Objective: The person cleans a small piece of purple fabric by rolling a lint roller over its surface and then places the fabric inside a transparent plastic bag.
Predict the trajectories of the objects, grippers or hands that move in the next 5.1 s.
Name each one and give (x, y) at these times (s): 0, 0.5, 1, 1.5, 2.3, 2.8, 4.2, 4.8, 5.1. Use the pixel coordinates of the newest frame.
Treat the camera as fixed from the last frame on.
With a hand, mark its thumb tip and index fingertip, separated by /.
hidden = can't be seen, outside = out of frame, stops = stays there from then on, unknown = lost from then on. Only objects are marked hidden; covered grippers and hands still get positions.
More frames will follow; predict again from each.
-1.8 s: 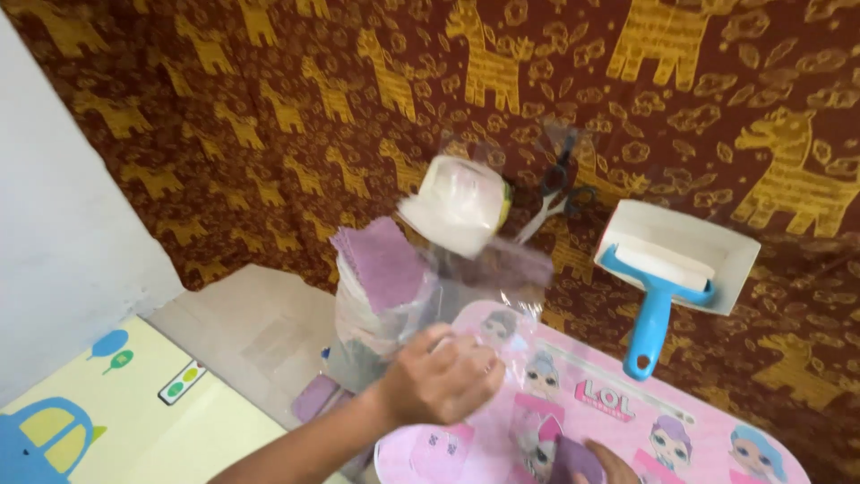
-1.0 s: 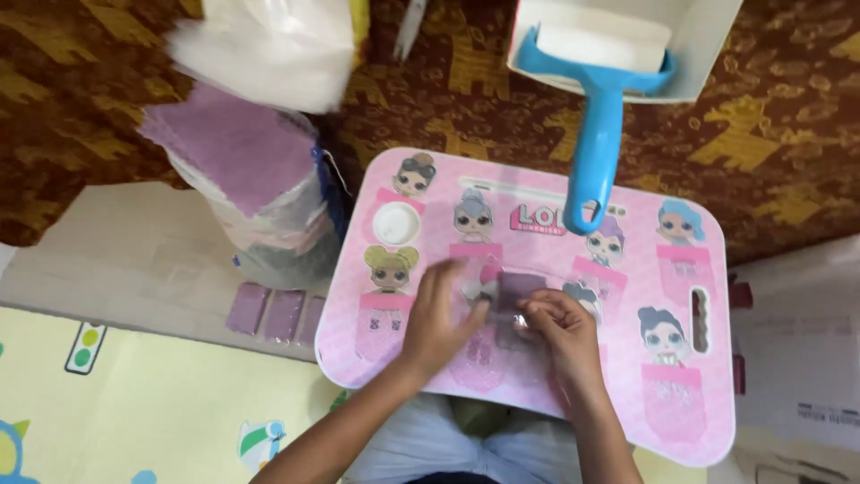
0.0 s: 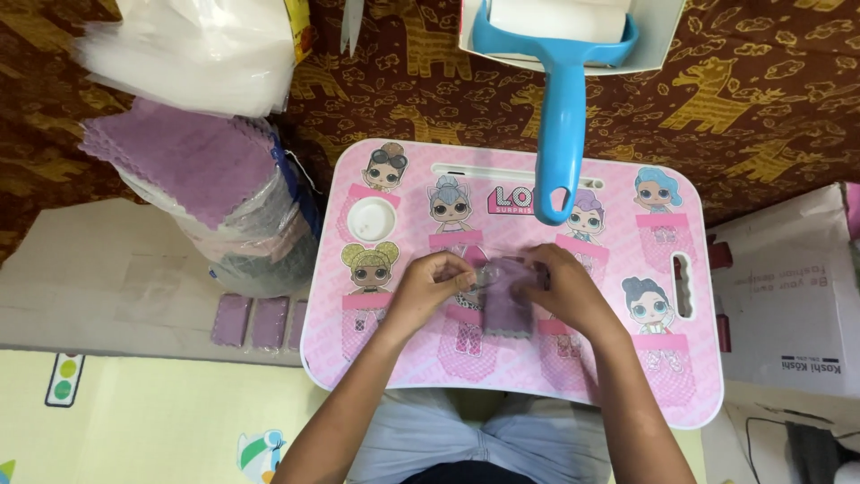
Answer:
folded purple fabric piece: (508, 297) (615, 251) (563, 259) (563, 255) (536, 283) (531, 284) (500, 275) (511, 269) (507, 259)
small transparent plastic bag: (500, 282) (509, 283) (513, 295) (510, 288) (516, 289) (514, 285) (501, 272) (509, 264) (503, 253)
left hand: (477, 275)/(475, 266) (487, 279)/(479, 273) (506, 294)/(497, 277) (504, 287)/(499, 274) (501, 285)/(504, 273) (504, 289)/(503, 264) (492, 246)/(497, 234) (498, 262)/(494, 228) (494, 254)/(483, 215)
right hand: (522, 289)/(525, 263) (630, 252)/(646, 237) (574, 261)/(578, 241) (569, 252)/(574, 231) (533, 271)/(531, 258) (525, 272)/(524, 260) (540, 252)/(579, 212) (535, 261)/(541, 240) (539, 257)/(555, 214)

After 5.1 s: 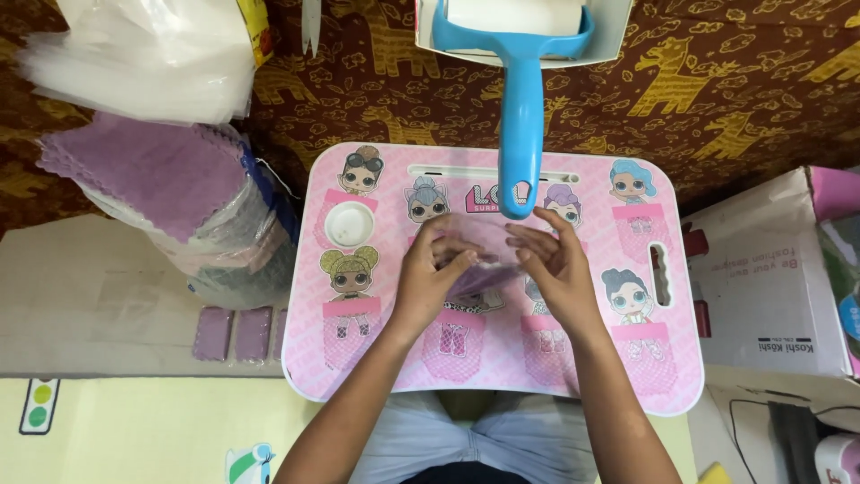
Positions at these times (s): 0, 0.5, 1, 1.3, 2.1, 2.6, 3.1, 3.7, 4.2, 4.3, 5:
folded purple fabric piece: (481, 258) (491, 271) (491, 270) (491, 272) (491, 279) (491, 277) (490, 261) (499, 239) (492, 243) (491, 244) (478, 273)
small transparent plastic bag: (481, 253) (491, 261) (492, 260) (494, 270) (494, 279) (497, 280) (497, 263) (502, 241) (490, 246) (490, 246) (475, 275)
left hand: (472, 254)/(459, 215) (481, 259)/(454, 206) (480, 253)/(470, 213) (479, 247)/(485, 230) (458, 255)/(469, 243) (446, 259)/(454, 256) (464, 269)/(464, 224) (451, 243)/(430, 191) (495, 274)/(500, 249) (493, 276)/(500, 254) (451, 280)/(454, 275)
right hand: (516, 255)/(530, 211) (517, 247)/(542, 209) (519, 248)/(524, 222) (532, 246)/(523, 217) (540, 252)/(523, 232) (538, 253)/(535, 252) (566, 231)/(542, 207) (524, 264)/(531, 225) (519, 284)/(498, 253) (516, 288)/(497, 256) (519, 284)/(508, 263)

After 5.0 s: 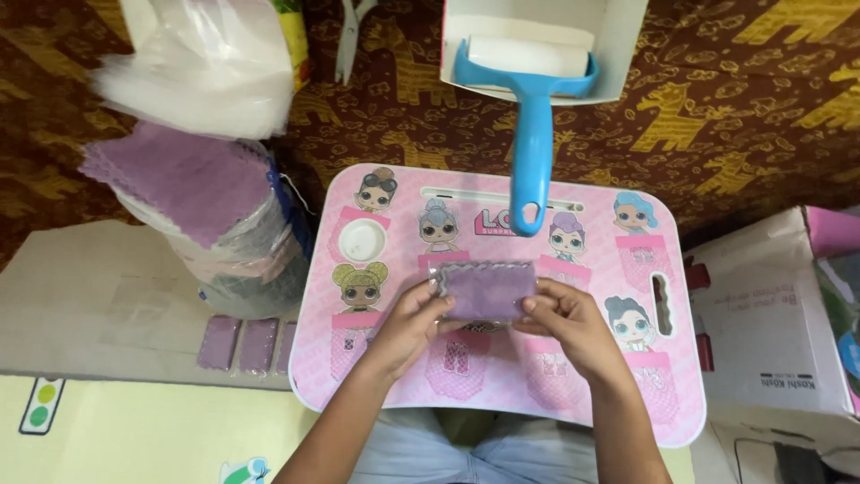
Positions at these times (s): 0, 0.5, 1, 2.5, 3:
folded purple fabric piece: (485, 290) (388, 301) (200, 376) (200, 396) (198, 399)
small transparent plastic bag: (482, 292) (384, 302) (197, 380) (200, 396) (198, 399)
left hand: (459, 296)/(463, 291) (358, 320)/(359, 311) (190, 411)/(187, 404) (164, 404)/(163, 394) (157, 397)/(153, 375)
right hand: (524, 303)/(513, 283) (451, 302)/(446, 273) (415, 301)/(412, 277) (425, 284)/(421, 271) (418, 288)/(415, 275)

